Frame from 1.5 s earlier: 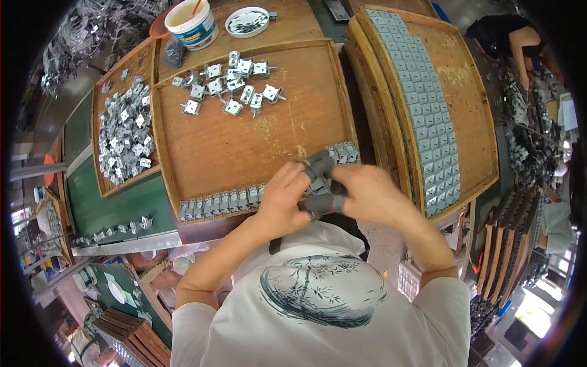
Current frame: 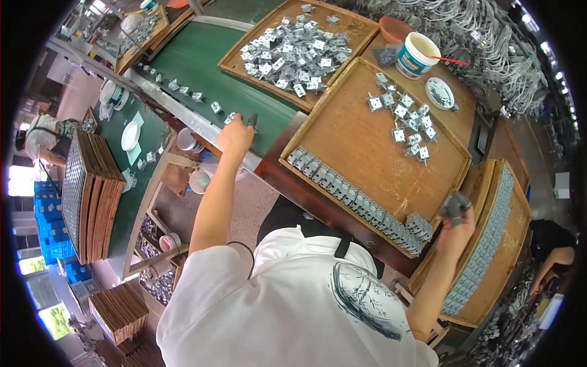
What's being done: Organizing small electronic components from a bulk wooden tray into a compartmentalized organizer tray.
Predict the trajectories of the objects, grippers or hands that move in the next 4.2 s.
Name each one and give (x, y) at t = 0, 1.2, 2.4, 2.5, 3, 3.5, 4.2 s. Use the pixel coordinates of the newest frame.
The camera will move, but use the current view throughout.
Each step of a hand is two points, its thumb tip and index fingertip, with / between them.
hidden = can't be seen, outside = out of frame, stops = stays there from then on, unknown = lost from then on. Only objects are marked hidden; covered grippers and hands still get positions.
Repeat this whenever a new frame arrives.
small metal timer mechanism: (230, 118) (417, 214) (425, 224) (419, 206) (404, 208) (408, 217) (408, 217)
small metal timer mechanism: (216, 107) (216, 107) (216, 107) (216, 107) (216, 107) (216, 107) (386, 185)
square gray metal cover: (454, 207) (403, 218) (407, 226) (401, 204) hidden hidden hidden
square gray metal cover: hidden hidden hidden hidden hidden (521, 215) (411, 214)
left hand: (247, 126)/(240, 119) (389, 222)/(405, 205) (398, 226)/(415, 213) (396, 211)/(411, 200) (385, 212)/(399, 201) (252, 129)/(247, 119) (384, 193)/(390, 172)
right hand: (457, 202)/(459, 193) (406, 227)/(413, 221) (424, 244)/(433, 239) (462, 244)/(466, 241) (505, 207)/(502, 205) (524, 211)/(527, 207) (407, 221)/(415, 207)

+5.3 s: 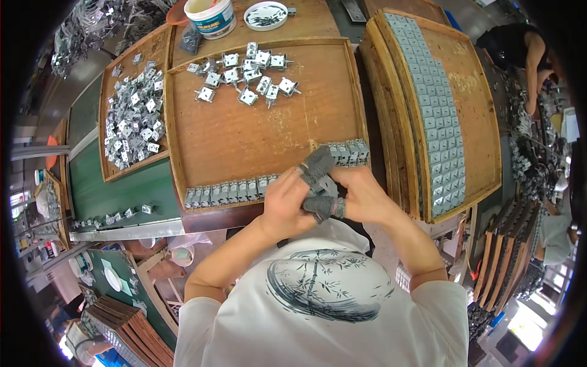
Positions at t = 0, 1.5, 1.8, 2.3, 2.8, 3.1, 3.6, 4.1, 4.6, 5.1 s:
small metal timer mechanism: (320, 184) (311, 158) stops
small metal timer mechanism: (271, 93) (271, 114) (289, 157) (310, 179) (314, 167) (323, 178) (287, 152) (301, 157) stops
small metal timer mechanism: (147, 208) (147, 208) (147, 208) (147, 208) (147, 208) (147, 208) (147, 208) (147, 208) (163, 201) (245, 192)
square gray metal cover: hidden (425, 112) (335, 152) (328, 177) (323, 167) (326, 178) (281, 155) hidden hidden hidden
square gray metal cover: hidden hidden hidden hidden hidden hidden hidden hidden (406, 115) (293, 180)
left hand: (326, 204)/(320, 162) (273, 115)/(266, 102) (286, 162)/(284, 139) (310, 191)/(311, 164) (315, 192)/(313, 155) (326, 196)/(327, 153) (288, 163)/(291, 141) (293, 165)/(301, 147) (170, 200)/(163, 197) (249, 201)/(242, 172)
right hand: (316, 204)/(325, 183) (420, 105)/(419, 93) (333, 164)/(333, 139) (339, 185)/(342, 175) (337, 181)/(338, 171) (323, 196)/(340, 173) (430, 91)/(431, 87) (443, 66)/(444, 65) (405, 111)/(402, 94) (302, 190)/(296, 168)

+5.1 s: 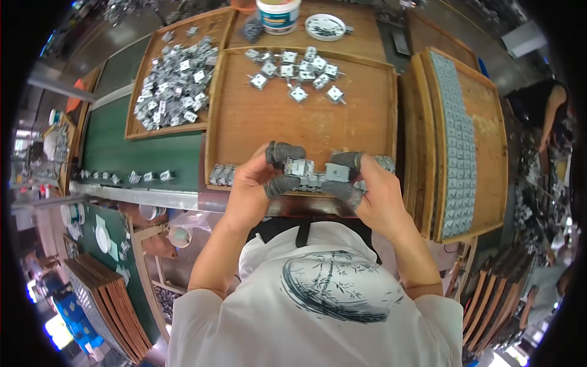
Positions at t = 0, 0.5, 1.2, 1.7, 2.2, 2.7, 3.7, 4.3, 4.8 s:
small metal timer mechanism: (298, 168) (342, 162) (342, 160) (325, 159) stops
small metal timer mechanism: (166, 175) (166, 175) (166, 175) (166, 175) (196, 163) (227, 151) (341, 176) (300, 153) (324, 155)
square gray metal cover: hidden hidden hidden hidden (481, 123) (349, 158) (344, 179) (295, 155) hidden
left hand: (293, 181)/(294, 153) (335, 189)/(339, 144) (332, 175)/(338, 150) (317, 167)/(328, 153) (191, 159)/(184, 158) (227, 159)/(225, 139) (336, 192)/(339, 149) (305, 165)/(307, 144) (320, 167)/(328, 149)
right hand: (342, 184)/(342, 162) (352, 178)/(357, 166) (407, 152)/(410, 144) (468, 113)/(466, 117) (486, 121)/(480, 111) (348, 164)/(347, 146) (343, 193)/(353, 176) (456, 136)/(459, 132) (474, 126)/(473, 123)

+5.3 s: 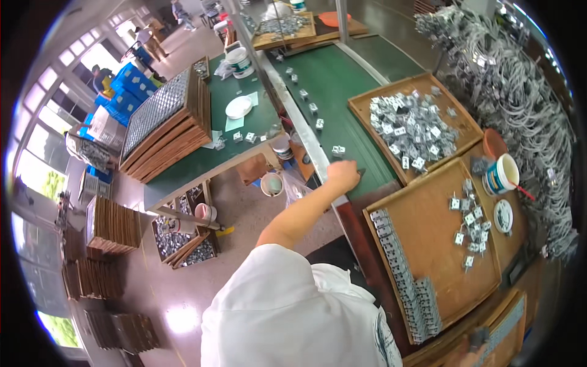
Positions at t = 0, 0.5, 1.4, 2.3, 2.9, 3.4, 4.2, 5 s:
small metal timer mechanism: (385, 194) (424, 238) (455, 308) (443, 309) (438, 267) (423, 272) (436, 277) (436, 277)
small metal timer mechanism: (460, 239) (460, 239) (460, 239) (460, 239) (460, 239) (460, 239) (440, 259) (438, 306)
square gray metal cover: (477, 338) (450, 307) (436, 315) (430, 311) (422, 256) hidden hidden hidden
square gray metal cover: hidden hidden hidden hidden hidden (477, 363) (459, 332) (434, 311)
left hand: (357, 173)/(354, 166) (420, 242)/(427, 232) (428, 303)/(446, 301) (415, 312)/(439, 300) (418, 267)/(428, 260) (411, 263)/(424, 264) (438, 262)/(449, 252) (416, 300)/(440, 300)
right hand: (478, 336)/(479, 328) (450, 303)/(459, 296) (430, 326)/(441, 322) (422, 313)/(432, 310) (477, 352)/(481, 349) (484, 357)/(479, 356) (463, 330)/(468, 325) (429, 320)/(440, 317)

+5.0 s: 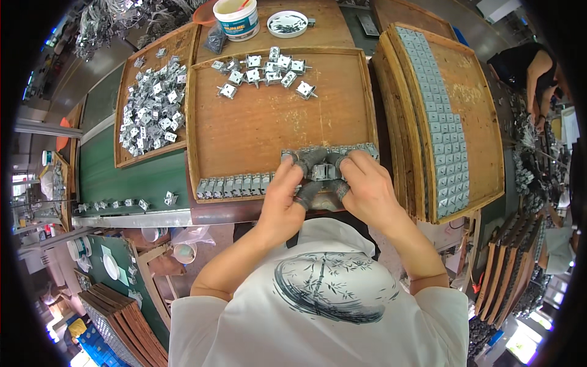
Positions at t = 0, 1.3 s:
small metal timer mechanism: (320, 172) (335, 166)
left hand: (304, 190)/(317, 162) (321, 177)/(326, 142)
right hand: (343, 179)/(344, 167) (367, 169)/(377, 156)

